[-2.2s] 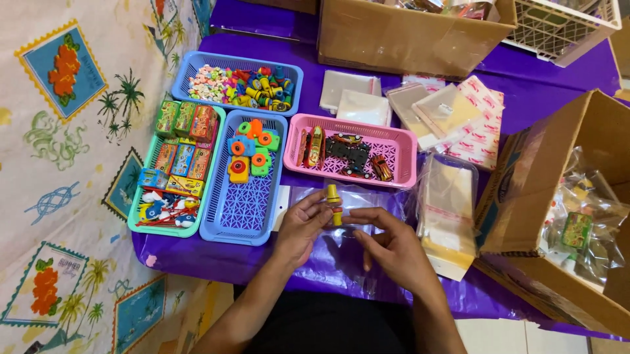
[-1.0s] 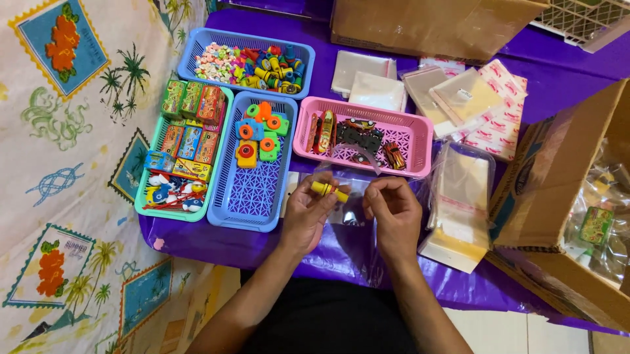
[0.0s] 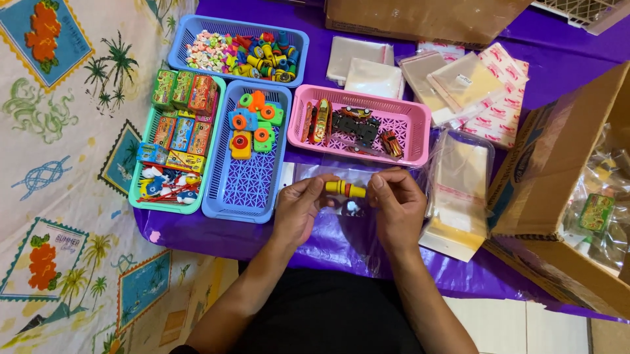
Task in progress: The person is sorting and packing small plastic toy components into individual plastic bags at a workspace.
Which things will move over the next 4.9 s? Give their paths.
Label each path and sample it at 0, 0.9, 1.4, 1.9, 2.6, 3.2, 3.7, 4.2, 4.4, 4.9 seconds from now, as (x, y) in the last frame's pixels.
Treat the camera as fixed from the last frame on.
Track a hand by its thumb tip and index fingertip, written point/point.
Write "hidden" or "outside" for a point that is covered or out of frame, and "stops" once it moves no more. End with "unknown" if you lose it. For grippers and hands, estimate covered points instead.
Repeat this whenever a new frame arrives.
yellow plastic toy with red stripes: (345, 189) (352, 223) (347, 242) stops
small clear self-seal bag: (354, 184) (352, 207) (348, 225) (346, 223) (345, 225) (345, 232) (345, 232) (345, 230) stops
thin clear adhesive backing strip: hidden hidden hidden hidden hidden hidden hidden (345, 215) (363, 208) (417, 186)
left hand: (320, 180)/(331, 175) (337, 190)/(337, 187) (336, 219)/(331, 197) (333, 218)/(321, 196) (324, 228)/(343, 222) (322, 237)/(337, 232) (322, 233)/(341, 229) (320, 234)/(343, 223) (318, 234)/(344, 221) (310, 240)/(343, 219)
right hand: (376, 177)/(376, 180) (377, 191)/(376, 194) (367, 218)/(371, 216) (366, 217)/(378, 206) (345, 205)/(342, 200) (325, 199)/(327, 196) (329, 202)/(332, 195) (343, 194)/(346, 187) (368, 193)/(371, 185) (433, 173)/(430, 170)

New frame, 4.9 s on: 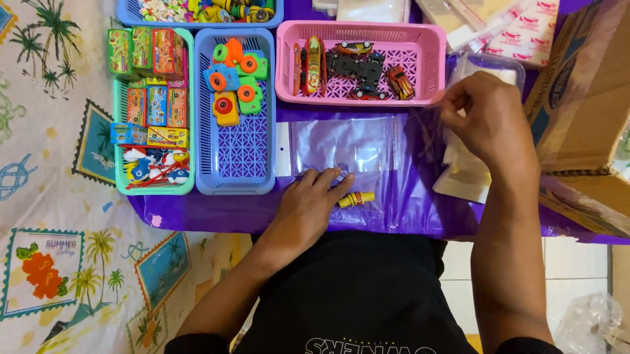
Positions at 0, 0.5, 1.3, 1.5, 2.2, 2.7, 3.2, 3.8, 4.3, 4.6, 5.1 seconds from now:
thin clear adhesive backing strip: (433, 128) (439, 106) (431, 110) (433, 105) (436, 102) (436, 103) (436, 101) hidden hidden hidden hidden
left hand: (318, 202)/(351, 176) (320, 203)/(352, 174) (321, 203)/(351, 175) (323, 202)/(351, 175) (323, 202)/(352, 175) (323, 202)/(351, 174) (322, 203)/(351, 174) (324, 201)/(351, 174) (324, 201)/(351, 173) (329, 192)/(350, 175) (336, 169)/(340, 155)
right hand: (452, 109)/(448, 107) (481, 92)/(451, 91) (480, 99)/(445, 103) (484, 104)/(446, 92) (463, 97)/(449, 90) (456, 92)/(450, 88) (470, 90)/(447, 75) (474, 89)/(467, 50) (482, 85)/(462, 66) (393, 165)/(373, 156) (359, 165)/(363, 143)

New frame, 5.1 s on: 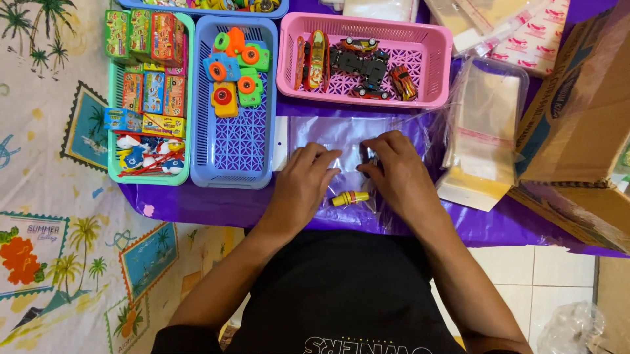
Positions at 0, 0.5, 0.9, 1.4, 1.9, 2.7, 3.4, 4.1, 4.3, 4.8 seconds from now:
left hand: (335, 168)/(341, 154) (333, 170)/(332, 148) (333, 169)/(336, 144) (336, 167)/(336, 156) (330, 158)/(336, 161) (330, 165)/(328, 167) (328, 170)/(326, 172) (326, 173)/(325, 171) stops
right hand: (359, 165)/(364, 143) (361, 169)/(364, 149) (362, 171)/(362, 147) (364, 166)/(364, 156) (369, 162)/(367, 158) (371, 169)/(369, 170) (369, 174)/(369, 173) (369, 179)/(368, 174) (370, 184)/(367, 173) (380, 187)/(369, 173)

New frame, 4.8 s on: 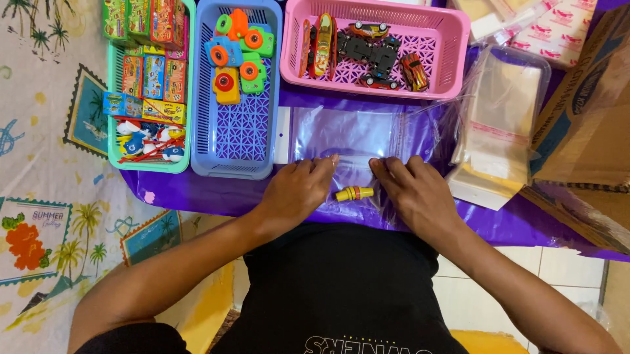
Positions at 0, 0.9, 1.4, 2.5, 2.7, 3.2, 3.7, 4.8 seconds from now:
left hand: (329, 169)/(326, 164) (317, 172)/(335, 160) (313, 173)/(334, 158) (314, 184)/(332, 168) (311, 185)/(327, 167) (338, 162)/(340, 151) (360, 175)/(359, 140) (368, 164)/(370, 164)
right hand: (385, 181)/(375, 166) (393, 178)/(376, 163) (397, 179)/(371, 173) (391, 170)/(374, 170) (388, 171)/(375, 171) (377, 167)/(377, 154) (382, 170)/(383, 156) (368, 170)/(371, 160)

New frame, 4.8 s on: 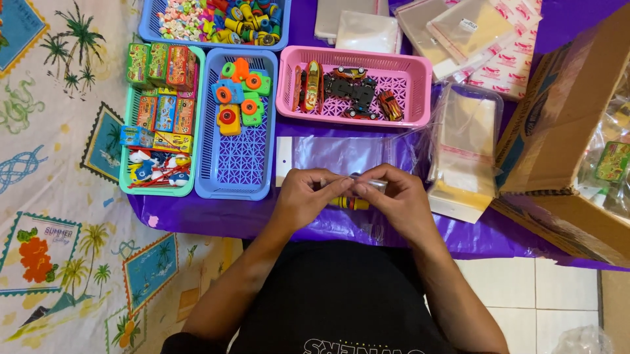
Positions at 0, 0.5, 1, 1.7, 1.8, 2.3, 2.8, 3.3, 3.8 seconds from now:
yellow plastic toy with red stripes: (349, 203) (355, 196) (386, 210) (420, 206) (423, 205) (427, 207) (481, 199) (620, 139) hidden
small clear self-seal bag: (351, 196) (357, 190) (389, 197) (424, 196) (427, 194) (431, 196) (490, 194) outside hidden
left hand: (352, 181)/(354, 181) (352, 179)/(356, 178) (387, 171)/(392, 170) (421, 170)/(422, 175) (428, 172)/(428, 176) (434, 175)/(433, 179) (439, 176)/(450, 173) (372, 194)/(379, 171) (366, 197)/(372, 172)
right hand: (353, 187)/(356, 178) (363, 182)/(364, 181) (408, 181)/(401, 189) (456, 183)/(450, 186) (445, 188)/(445, 184) (454, 187)/(454, 181) (509, 194)/(515, 186) (629, 176)/outside (578, 181)/(588, 131)

